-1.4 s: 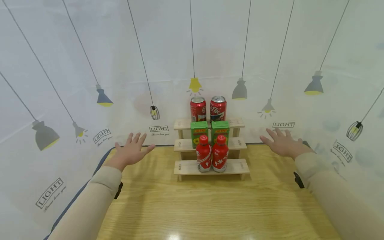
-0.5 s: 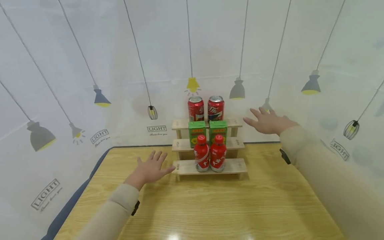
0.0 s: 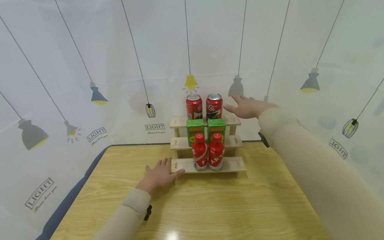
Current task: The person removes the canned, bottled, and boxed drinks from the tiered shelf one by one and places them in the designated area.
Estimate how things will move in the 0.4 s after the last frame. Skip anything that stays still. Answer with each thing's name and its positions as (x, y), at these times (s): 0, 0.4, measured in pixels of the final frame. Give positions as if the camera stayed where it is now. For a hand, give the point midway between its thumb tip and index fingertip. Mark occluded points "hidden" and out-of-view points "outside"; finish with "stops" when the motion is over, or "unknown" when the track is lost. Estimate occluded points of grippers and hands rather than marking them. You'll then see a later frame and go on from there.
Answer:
right hand: (226, 102) (215, 98)

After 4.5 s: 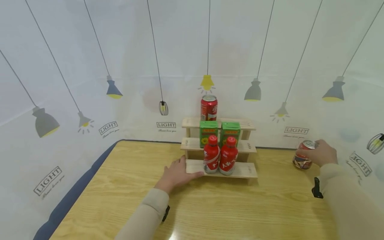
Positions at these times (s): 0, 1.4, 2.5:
right hand: (301, 146) (275, 109) (218, 96)

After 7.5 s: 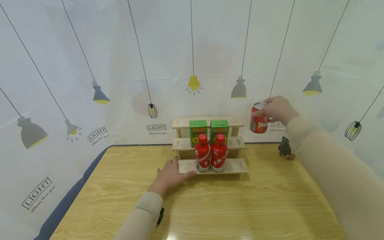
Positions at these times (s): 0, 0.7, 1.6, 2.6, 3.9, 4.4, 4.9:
red soda can: (259, 118) (263, 143) (262, 145) (261, 145) (255, 147) stops
right hand: (255, 110) (260, 133) (260, 136) (260, 135) (255, 118) (217, 119) (211, 124)

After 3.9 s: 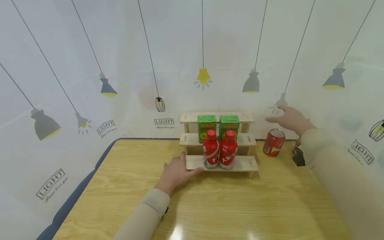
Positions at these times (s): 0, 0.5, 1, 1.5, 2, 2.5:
green drink carton: (229, 125) (229, 125) (229, 125) (233, 126) (239, 128) (239, 128)
right hand: (267, 114) (227, 114) (221, 120) (225, 122) (230, 123) (230, 123)

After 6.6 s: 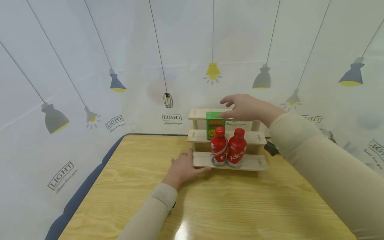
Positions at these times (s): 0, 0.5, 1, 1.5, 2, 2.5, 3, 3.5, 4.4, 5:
green drink carton: (215, 123) (213, 124) (214, 124) (215, 124) (224, 123) (238, 124) (257, 129) (282, 138) (293, 162) (297, 164)
right hand: (219, 111) (210, 117) (216, 119) (217, 119) (225, 119) (239, 118) (259, 119) (285, 126) (292, 150) (298, 150)

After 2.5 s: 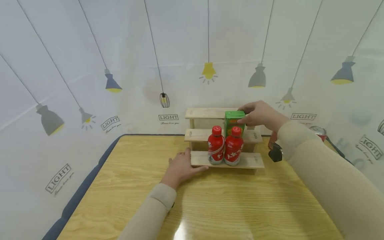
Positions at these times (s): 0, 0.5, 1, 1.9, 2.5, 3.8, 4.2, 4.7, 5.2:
green drink carton: (235, 123) (253, 128) (277, 136) (288, 160) (293, 161) stops
red drink bottle: (233, 147) (233, 147) (233, 147) (233, 147) (233, 147) (233, 147) (239, 157) (274, 181) (317, 188)
right hand: (235, 117) (255, 118) (281, 124) (288, 147) (293, 148) (230, 148) (236, 156) (266, 179) (306, 183)

